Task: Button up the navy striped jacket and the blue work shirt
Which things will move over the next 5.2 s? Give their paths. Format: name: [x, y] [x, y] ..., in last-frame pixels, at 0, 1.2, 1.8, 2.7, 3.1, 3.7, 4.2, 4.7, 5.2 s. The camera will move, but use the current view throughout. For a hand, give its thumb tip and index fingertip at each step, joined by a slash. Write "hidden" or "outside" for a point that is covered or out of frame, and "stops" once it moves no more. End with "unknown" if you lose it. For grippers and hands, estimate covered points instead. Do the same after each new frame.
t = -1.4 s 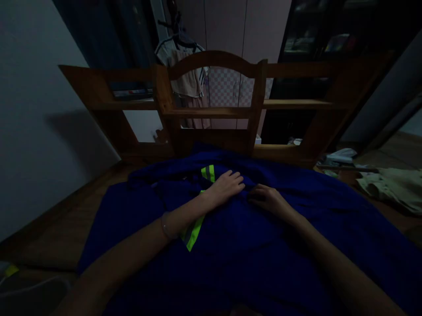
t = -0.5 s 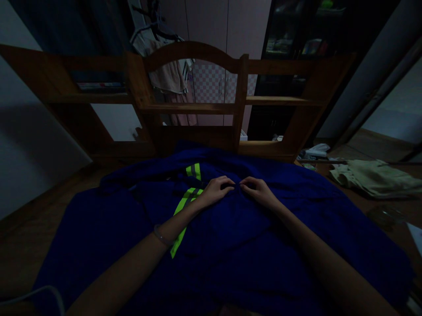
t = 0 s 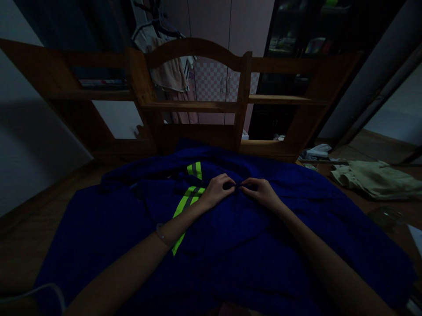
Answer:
left hand: [235, 187]/[236, 186] [235, 184]/[236, 182] [237, 183]/[239, 186] [243, 193]/[237, 197] [265, 192]/[265, 192] [269, 188]/[270, 187] [269, 186]/[273, 184] [271, 185]/[272, 181] [273, 187]/[277, 185]
right hand: [242, 188]/[241, 186] [243, 187]/[241, 185] [243, 185]/[242, 184] [278, 189]/[274, 178] [276, 198]/[270, 196] [278, 188]/[274, 188] [279, 188]/[276, 187] [279, 190]/[276, 189] [281, 186]/[277, 186]

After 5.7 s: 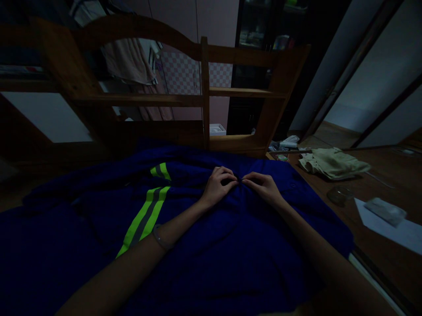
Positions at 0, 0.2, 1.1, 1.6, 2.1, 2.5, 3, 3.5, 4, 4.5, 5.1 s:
left hand: [238, 182]/[238, 182] [239, 183]/[239, 182] [240, 184]/[242, 182] [240, 184]/[241, 183] [241, 184]/[244, 182] [239, 185]/[242, 183] [248, 207]/[236, 211] [265, 193]/[264, 191] [262, 188]/[263, 186] [262, 187]/[265, 187] [267, 188]/[265, 189]
right hand: [245, 182]/[242, 180] [245, 181]/[242, 181] [245, 180]/[243, 179] [244, 183]/[242, 179] [245, 180]/[244, 178] [247, 176]/[246, 174] [254, 170]/[252, 171] [272, 189]/[269, 185] [273, 192]/[269, 188] [276, 193]/[269, 187] [274, 188]/[269, 184]

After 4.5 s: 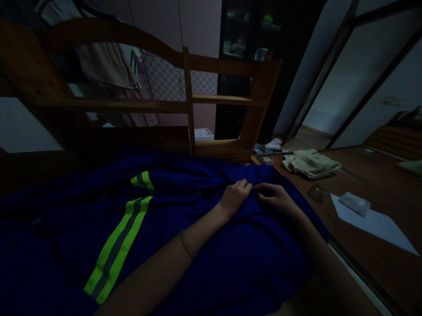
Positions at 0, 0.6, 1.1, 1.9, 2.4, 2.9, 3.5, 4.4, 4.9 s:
left hand: [247, 191]/[250, 191] [252, 191]/[251, 192] [252, 190]/[251, 190] [251, 190]/[254, 189] [249, 187]/[247, 181] [253, 190]/[256, 189] [252, 191]/[254, 191] stops

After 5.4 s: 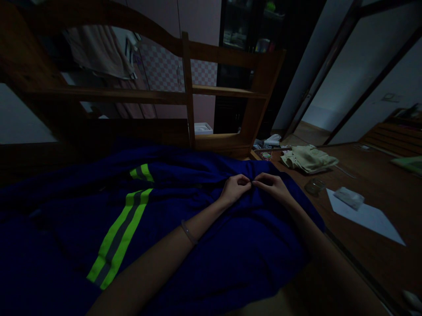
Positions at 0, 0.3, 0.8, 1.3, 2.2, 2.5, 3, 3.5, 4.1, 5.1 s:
left hand: [252, 184]/[251, 183] [254, 182]/[251, 181] [252, 184]/[253, 185] [251, 184]/[252, 186] [260, 187]/[257, 196] [259, 186]/[256, 184] [244, 169]/[244, 175] [217, 153]/[219, 156] [214, 184]/[199, 163] [206, 186]/[207, 185]
right hand: [256, 183]/[254, 183] [257, 182]/[255, 183] [258, 182]/[256, 183] [257, 182]/[256, 182] [267, 171]/[265, 173] [259, 180]/[253, 181] [278, 172]/[275, 169] [237, 170]/[235, 161] [220, 183]/[216, 163] [215, 182]/[210, 173]

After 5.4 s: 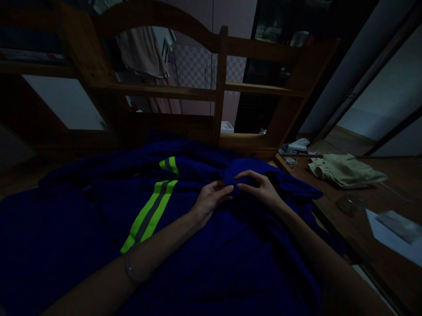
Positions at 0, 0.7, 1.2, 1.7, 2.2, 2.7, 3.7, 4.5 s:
right hand: [239, 185]/[236, 179] [240, 189]/[240, 188] [238, 189]/[238, 189] [237, 184]/[237, 184] [238, 190]/[235, 190] [238, 189]/[239, 179] stops

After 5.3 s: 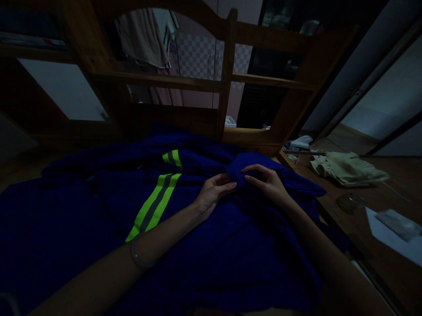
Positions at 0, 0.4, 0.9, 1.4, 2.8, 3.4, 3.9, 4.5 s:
left hand: [237, 185]/[235, 175] [237, 185]/[235, 175] [237, 185]/[235, 175] [237, 186]/[235, 180] [242, 187]/[241, 177] [243, 188]/[243, 178] [244, 189]/[243, 181] [244, 190]/[243, 183]
right hand: [248, 177]/[244, 172] [248, 176]/[243, 172] [248, 176]/[243, 172] [247, 178]/[243, 172] [244, 183]/[241, 174] [247, 188]/[243, 173] [246, 186]/[243, 174] [248, 183]/[244, 174]

